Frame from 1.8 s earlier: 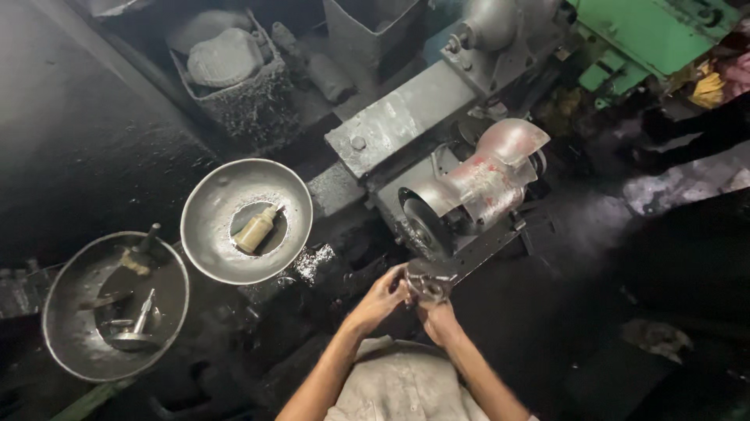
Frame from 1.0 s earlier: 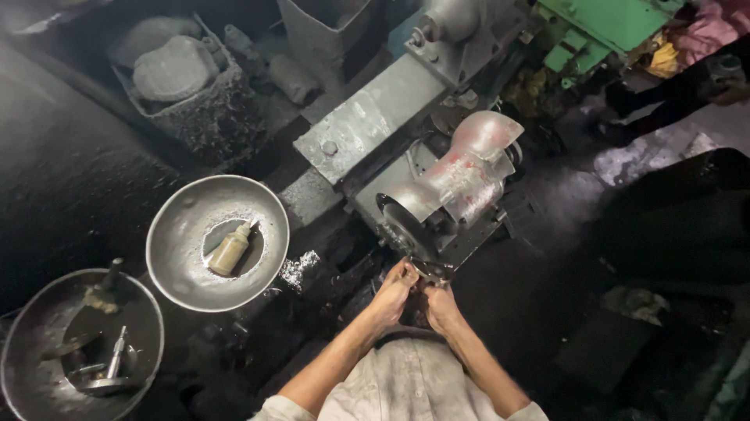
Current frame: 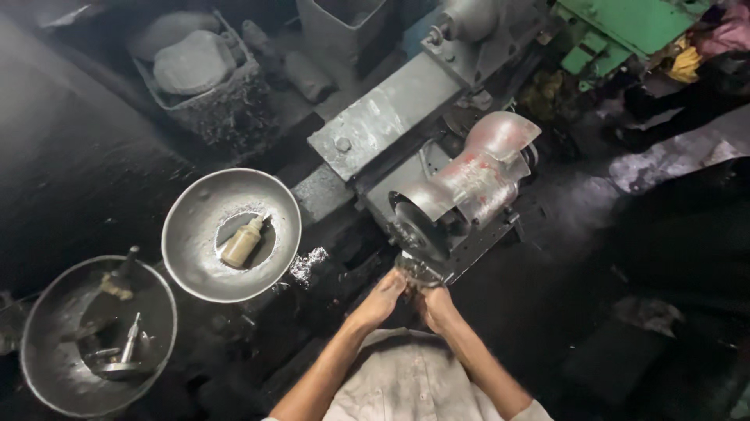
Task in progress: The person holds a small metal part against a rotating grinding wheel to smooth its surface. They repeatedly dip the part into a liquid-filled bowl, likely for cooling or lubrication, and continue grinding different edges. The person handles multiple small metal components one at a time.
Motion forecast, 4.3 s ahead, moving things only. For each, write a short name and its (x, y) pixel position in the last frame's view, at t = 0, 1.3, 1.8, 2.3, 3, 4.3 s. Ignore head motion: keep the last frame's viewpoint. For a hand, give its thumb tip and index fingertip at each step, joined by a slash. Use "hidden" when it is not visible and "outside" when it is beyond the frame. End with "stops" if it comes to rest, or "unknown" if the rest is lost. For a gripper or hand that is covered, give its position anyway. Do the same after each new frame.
metal disc with shaft: (421, 271) (442, 274) (463, 296) (446, 264) (462, 278) (457, 268)
left hand: (404, 279)/(416, 273) (424, 269)/(431, 277) (431, 297)/(448, 285) (435, 277)/(439, 281) (438, 279)/(446, 280) (439, 275)/(446, 275)
right hand: (417, 283)/(411, 276) (438, 280)/(434, 277) (454, 302)/(454, 287) (446, 274)/(445, 243) (461, 286)/(465, 265) (457, 275)/(466, 250)

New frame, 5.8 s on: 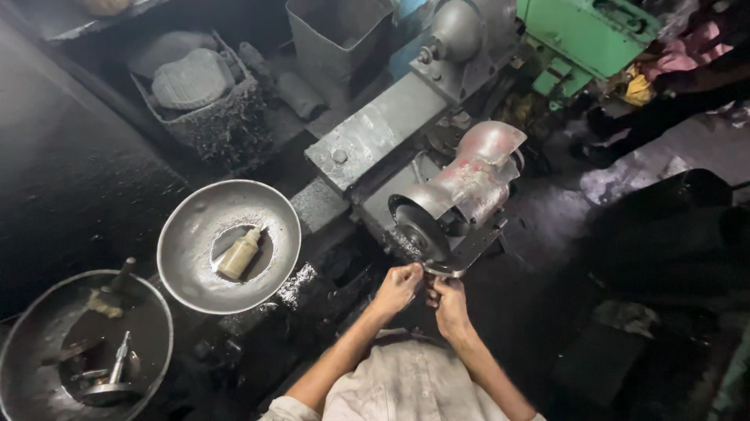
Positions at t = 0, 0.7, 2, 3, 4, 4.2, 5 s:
metal disc with shaft: (443, 270) (447, 297) (440, 285) (397, 291) (452, 270) (448, 266) (433, 280)
left hand: (419, 270)/(422, 286) (423, 295)/(419, 301) (430, 284)/(431, 287) (386, 301)/(390, 281) (436, 284)/(435, 271) (431, 282)/(432, 270) (417, 294)/(417, 285)
right hand: (434, 282)/(431, 275) (438, 307)/(435, 296) (437, 289)/(435, 301) (399, 300)/(394, 291) (464, 274)/(450, 264) (454, 273)/(445, 260) (429, 287)/(429, 270)

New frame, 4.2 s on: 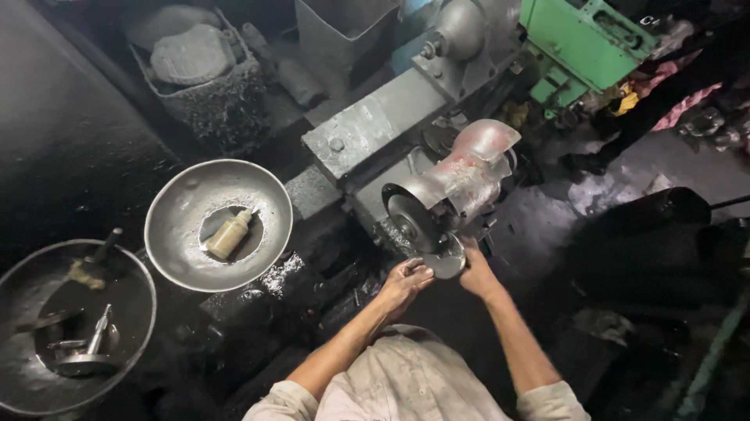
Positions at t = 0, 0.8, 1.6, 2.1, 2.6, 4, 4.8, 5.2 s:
metal disc with shaft: (444, 256) (429, 270) (432, 269) (434, 269) (447, 269) (442, 264) (451, 286) (425, 266)
left hand: (428, 271)/(428, 259) (414, 282)/(413, 274) (423, 267)/(426, 268) (425, 268)/(426, 264) (444, 274)/(442, 267) (425, 267)/(432, 273) (425, 285)/(431, 279) (412, 271)/(419, 272)
right hand: (450, 263)/(442, 250) (424, 277)/(424, 261) (426, 278)/(418, 270) (415, 294)/(412, 279) (436, 277)/(431, 273) (448, 271)/(444, 249) (448, 295)/(437, 290) (432, 262)/(424, 270)

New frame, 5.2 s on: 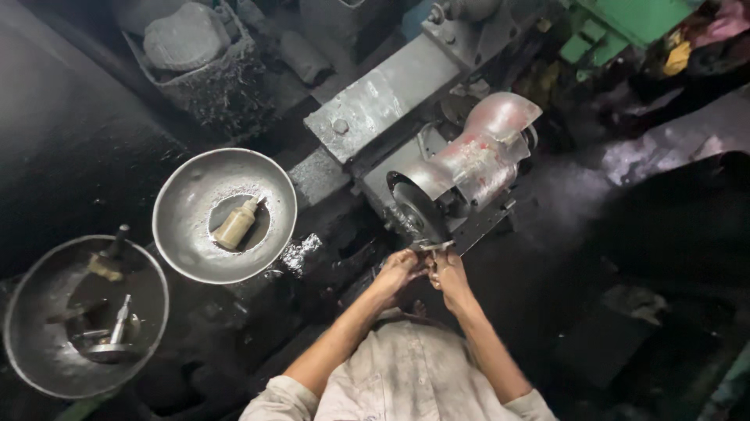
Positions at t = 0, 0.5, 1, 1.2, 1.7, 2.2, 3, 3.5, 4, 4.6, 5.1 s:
metal disc with shaft: (431, 247) (410, 244) (416, 251) (421, 245) (432, 240) (426, 254) (412, 246) (423, 248) (421, 254) (414, 248) (415, 249)
left hand: (417, 251)/(425, 252) (402, 257)/(410, 256) (392, 256)/(403, 247) (400, 248)/(413, 247) (415, 244)/(419, 251) (408, 262)/(414, 244) (412, 247)/(402, 249) (427, 243)/(407, 248) (419, 265)/(414, 250) (413, 257)/(408, 251) (420, 243)/(412, 243)
right hand: (437, 243)/(430, 250) (415, 247)/(411, 263) (421, 262)/(412, 263) (428, 248)/(424, 257) (443, 243)/(435, 255) (438, 255)/(432, 264) (430, 248)/(426, 264) (436, 249)/(435, 266) (435, 257)/(428, 277) (430, 252)/(424, 269) (428, 247)/(431, 266)

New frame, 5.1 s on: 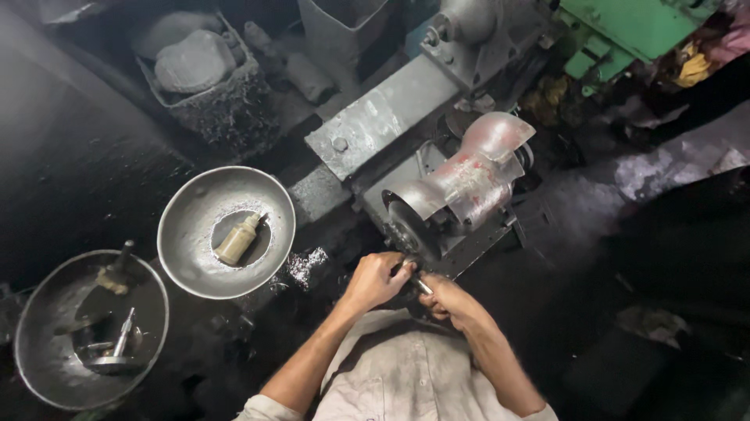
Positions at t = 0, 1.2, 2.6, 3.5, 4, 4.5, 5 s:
left hand: (411, 265)/(404, 264) (410, 280)/(408, 275) (404, 284)/(403, 274) (417, 264)/(403, 269) (424, 278)/(414, 273) (406, 274)/(401, 272) (413, 260)/(398, 266)
right hand: (422, 268)/(425, 288) (432, 269)/(425, 289) (426, 278)/(416, 294) (431, 273)/(427, 286) (436, 284)/(430, 296) (427, 273)/(419, 289) (426, 270)/(430, 283)

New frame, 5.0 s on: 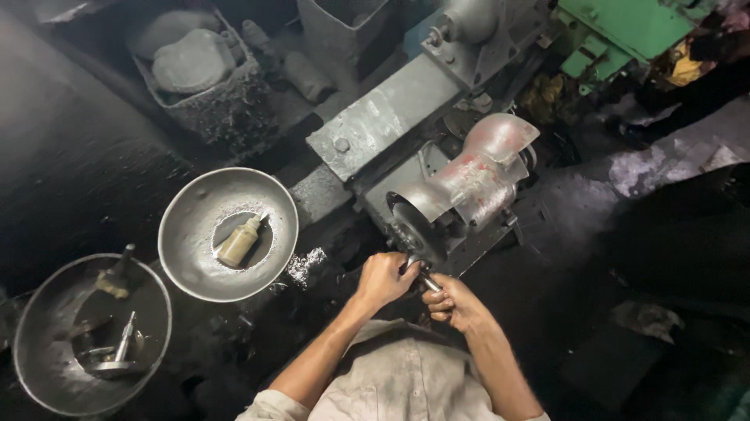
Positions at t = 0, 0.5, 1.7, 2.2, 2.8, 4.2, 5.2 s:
left hand: (420, 264)/(404, 270) (414, 284)/(409, 270) (418, 281)/(413, 271) (417, 273)/(413, 269) (418, 280)/(414, 270) (412, 291)/(408, 279) (412, 288)/(408, 274)

